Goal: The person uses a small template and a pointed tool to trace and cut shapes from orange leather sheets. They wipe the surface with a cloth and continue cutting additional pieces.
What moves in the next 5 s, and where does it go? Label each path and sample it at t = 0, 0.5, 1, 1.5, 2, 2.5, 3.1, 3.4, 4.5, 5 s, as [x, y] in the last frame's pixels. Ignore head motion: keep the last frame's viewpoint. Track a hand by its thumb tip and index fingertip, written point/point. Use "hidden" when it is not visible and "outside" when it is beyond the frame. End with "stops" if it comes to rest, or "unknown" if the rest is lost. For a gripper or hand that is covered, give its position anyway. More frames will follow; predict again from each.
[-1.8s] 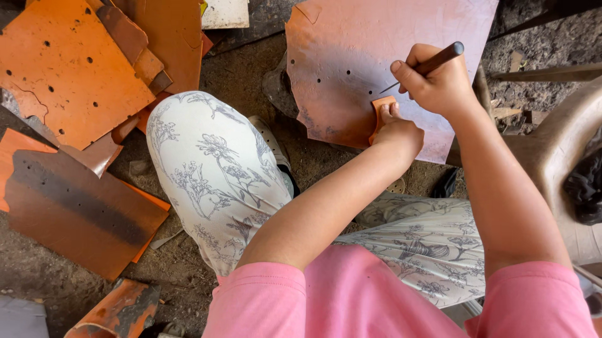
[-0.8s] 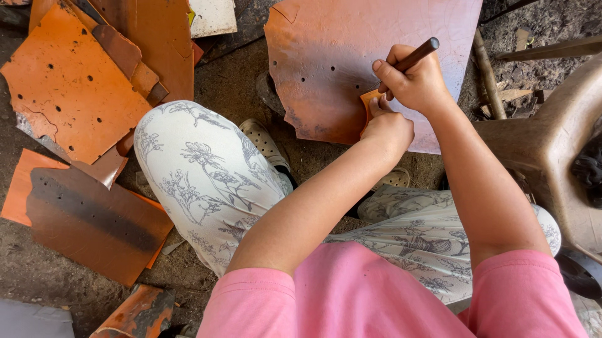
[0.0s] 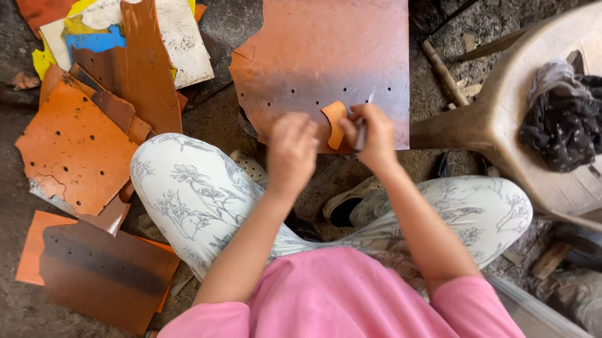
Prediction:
pointed tool with dark wooden handle: [363, 127] [394, 136] [382, 153] [365, 149] [363, 145] [364, 144] [419, 150] [401, 139] [407, 134] [391, 130]
small curved orange template: [336, 124] [373, 132] [366, 137] [348, 133] stops
large orange sheet with dark stripe and holes: [325, 70] [322, 77] [314, 77] stops
left hand: [311, 141]/[311, 128] [261, 129]/[252, 125] [246, 126]/[239, 121] [247, 127]/[239, 122] [246, 128]/[238, 122] [245, 129]/[237, 122] [240, 123]/[223, 113] [337, 141]/[338, 115] [328, 127]/[327, 105] [342, 155]/[347, 123]
right hand: [342, 119]/[353, 111] [372, 136]/[391, 131] [374, 144]/[380, 142] [348, 149]/[356, 129] [347, 145]/[355, 127] [347, 144]/[361, 138] [413, 122]/[410, 125] [394, 119]/[388, 126] [396, 110]/[392, 116] [379, 110]/[378, 123]

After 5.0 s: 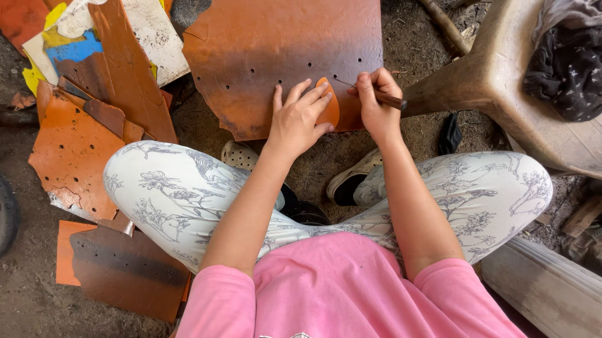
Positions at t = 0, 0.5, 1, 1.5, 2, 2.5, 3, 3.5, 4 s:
pointed tool with dark wooden handle: [378, 96] [371, 95] [367, 82] [367, 83] [372, 98] [345, 186] [366, 152] [354, 142] [353, 151]
left hand: [329, 131]/[330, 95] [325, 131]/[328, 99] [324, 130]/[328, 99] [326, 130]/[329, 98] [325, 130]/[330, 99] [328, 129]/[330, 98] [326, 111]/[327, 102] [327, 118]/[329, 104] [326, 120]/[329, 107]
right hand: [362, 75]/[364, 91] [351, 76]/[356, 91] [344, 65]/[352, 82] [345, 64]/[355, 81] [351, 80]/[363, 94] [326, 162]/[336, 178] [345, 130]/[353, 145] [331, 123]/[340, 137] [335, 131]/[345, 142]

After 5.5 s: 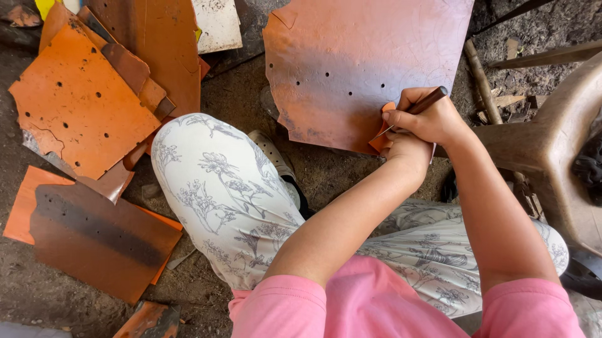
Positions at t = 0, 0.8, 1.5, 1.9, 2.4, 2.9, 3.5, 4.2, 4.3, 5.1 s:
pointed tool with dark wooden handle: [417, 108] [407, 98] [421, 84] [429, 78] [433, 112] [430, 105] [410, 98] [408, 141] [390, 142] [440, 153]
small curved orange template: [384, 130] [374, 133] [375, 124] [372, 123] [373, 110] [380, 122] [379, 129] [385, 128] [383, 120] [410, 131]
large orange sheet with dark stripe and holes: [365, 64] [365, 64] [365, 64] [365, 64] [365, 64] [365, 64] [365, 64] [365, 64] [365, 64] [344, 57]
left hand: [397, 150]/[402, 140] [402, 151]/[401, 137] [395, 147]/[395, 133] [389, 149]/[390, 138] [382, 144]/[382, 133] [398, 145]/[397, 124] [402, 153]/[399, 137] [369, 126]/[377, 109] [330, 112]/[324, 92] [258, 98]/[251, 94]
right hand: [387, 116]/[400, 119] [382, 108]/[401, 106] [392, 86]/[409, 93] [398, 81]/[416, 90] [409, 100]/[422, 111] [402, 97]/[417, 109] [387, 104]/[405, 107] [398, 117]/[402, 118] [373, 138]/[389, 136] [419, 142]/[434, 147]

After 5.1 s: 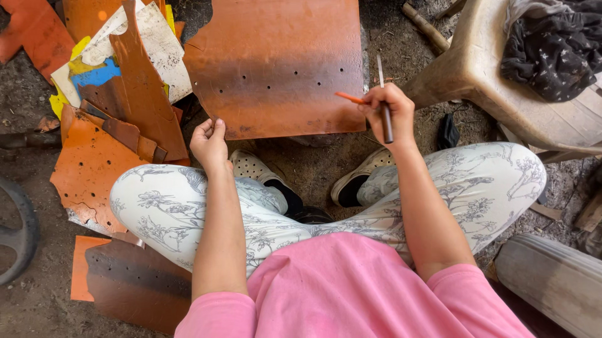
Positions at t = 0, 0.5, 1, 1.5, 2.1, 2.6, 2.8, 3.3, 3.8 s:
pointed tool with dark wooden handle: [385, 108] [355, 132] [360, 123] [404, 112] [403, 108] [384, 88] [371, 80] [369, 78] [380, 93]
small curved orange template: [352, 99] [342, 115] [333, 106] stops
left hand: [219, 120]/[214, 119] [218, 122]/[213, 120] [214, 122]/[206, 120] [253, 114]/[238, 100] [309, 119]/[303, 103] [328, 125]/[331, 106] [324, 116]/[327, 109] [327, 133]/[332, 101] [326, 133]/[331, 104]
right hand: [363, 105]/[375, 104] [345, 125]/[350, 123] [340, 103]/[351, 104] [388, 86]/[400, 98] [404, 91]/[404, 98] [371, 73]/[386, 87] [361, 66]/[375, 80] [359, 66]/[373, 77] [370, 80]/[385, 94]

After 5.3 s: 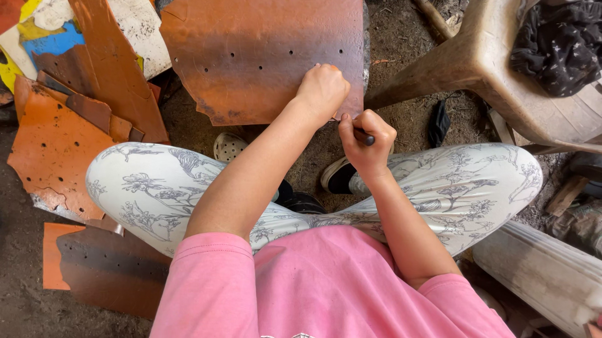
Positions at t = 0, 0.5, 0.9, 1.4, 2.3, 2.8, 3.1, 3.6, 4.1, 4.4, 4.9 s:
pointed tool with dark wooden handle: [357, 134] [405, 135] [436, 59] [346, 56] [351, 63] [332, 49] [328, 42] [344, 31] [366, 35] [376, 43] [390, 80]
small curved orange template: hidden [335, 71] [331, 74] [341, 89] [346, 95] [340, 97] [340, 95] [339, 91] [335, 90] [334, 80] [332, 78]
left hand: [328, 95]/[331, 91] [335, 97]/[335, 94] [357, 102]/[352, 93] [341, 111]/[358, 95] [342, 114]/[361, 100] [333, 113]/[349, 98] [334, 113]/[348, 95] [334, 111]/[349, 93] [360, 109]/[357, 101] [355, 111]/[350, 101] [336, 104]/[333, 105]
right hand: [345, 114]/[357, 131] [392, 111]/[404, 132] [416, 38]/[431, 56] [330, 61]/[346, 58] [334, 77]/[351, 72] [317, 60]/[333, 52] [312, 50]/[328, 42] [326, 36]/[344, 36] [349, 35]/[372, 37] [362, 37]/[384, 44] [376, 65]/[391, 80]

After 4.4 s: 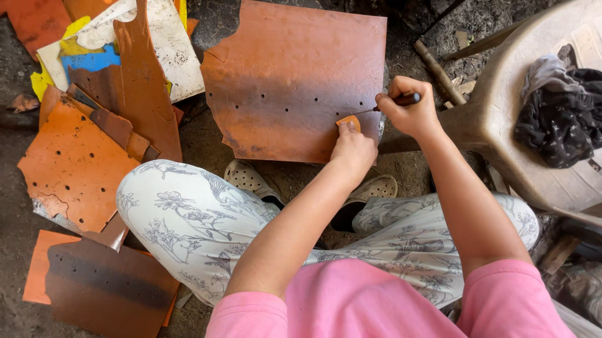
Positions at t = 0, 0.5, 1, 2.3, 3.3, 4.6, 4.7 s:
pointed tool with dark wooden handle: [391, 103] [402, 137] [372, 200] [404, 181] hidden [420, 144] [402, 138]
small curved orange template: [347, 126] [345, 124] [345, 123] [334, 186] [330, 179] [415, 138] [389, 133]
left hand: [364, 157]/[361, 147] [348, 149]/[345, 149] [342, 142]/[340, 145] [236, 141]/[218, 131] [232, 148]/[229, 142] [233, 138]/[216, 135] [233, 138]/[215, 135]
right hand: [379, 97]/[399, 106] [390, 122]/[402, 137] [365, 181]/[373, 200] [397, 165]/[392, 163] [326, 188]/[341, 173] [404, 132]/[412, 138] [384, 128]/[389, 130]

